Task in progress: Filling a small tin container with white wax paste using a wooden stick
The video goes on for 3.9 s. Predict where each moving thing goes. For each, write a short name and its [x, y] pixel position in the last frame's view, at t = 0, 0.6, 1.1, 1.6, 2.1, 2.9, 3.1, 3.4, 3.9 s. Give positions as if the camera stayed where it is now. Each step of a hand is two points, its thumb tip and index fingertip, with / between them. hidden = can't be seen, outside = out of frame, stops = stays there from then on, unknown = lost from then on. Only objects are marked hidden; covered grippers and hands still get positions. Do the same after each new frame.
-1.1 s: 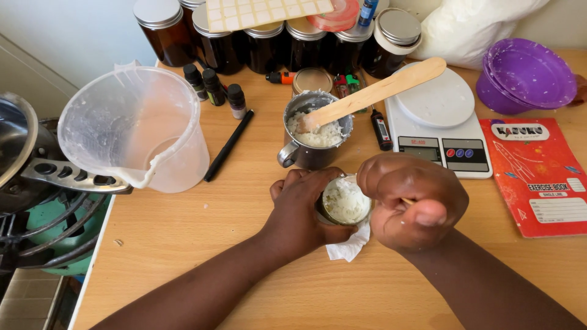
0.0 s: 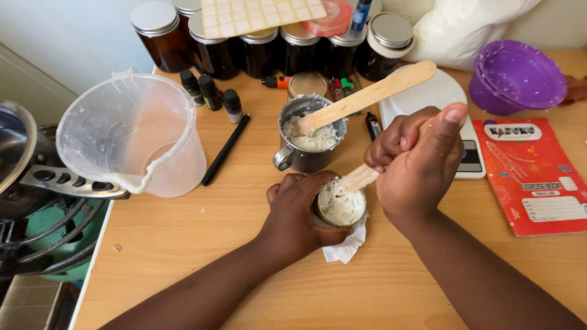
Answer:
flat wooden stick: [369, 172] [394, 167] [397, 178] [369, 180] [377, 169] [388, 168] [402, 178] [411, 190] [408, 204]
left hand: [348, 237]/[340, 184] [352, 244]/[334, 181] [349, 240]/[341, 181] [348, 240]/[340, 183] [350, 241]/[338, 180] [353, 235]/[334, 182] [350, 239]/[336, 184] [350, 238]/[341, 182] [350, 233]/[341, 167]
right hand: [464, 113]/[410, 147] [499, 146]/[423, 174] [483, 177]/[412, 195] [426, 183]/[387, 195] [468, 108]/[409, 146] [398, 157]/[378, 166] [421, 166]/[398, 172] [434, 187]/[413, 189] [430, 211]/[403, 209]

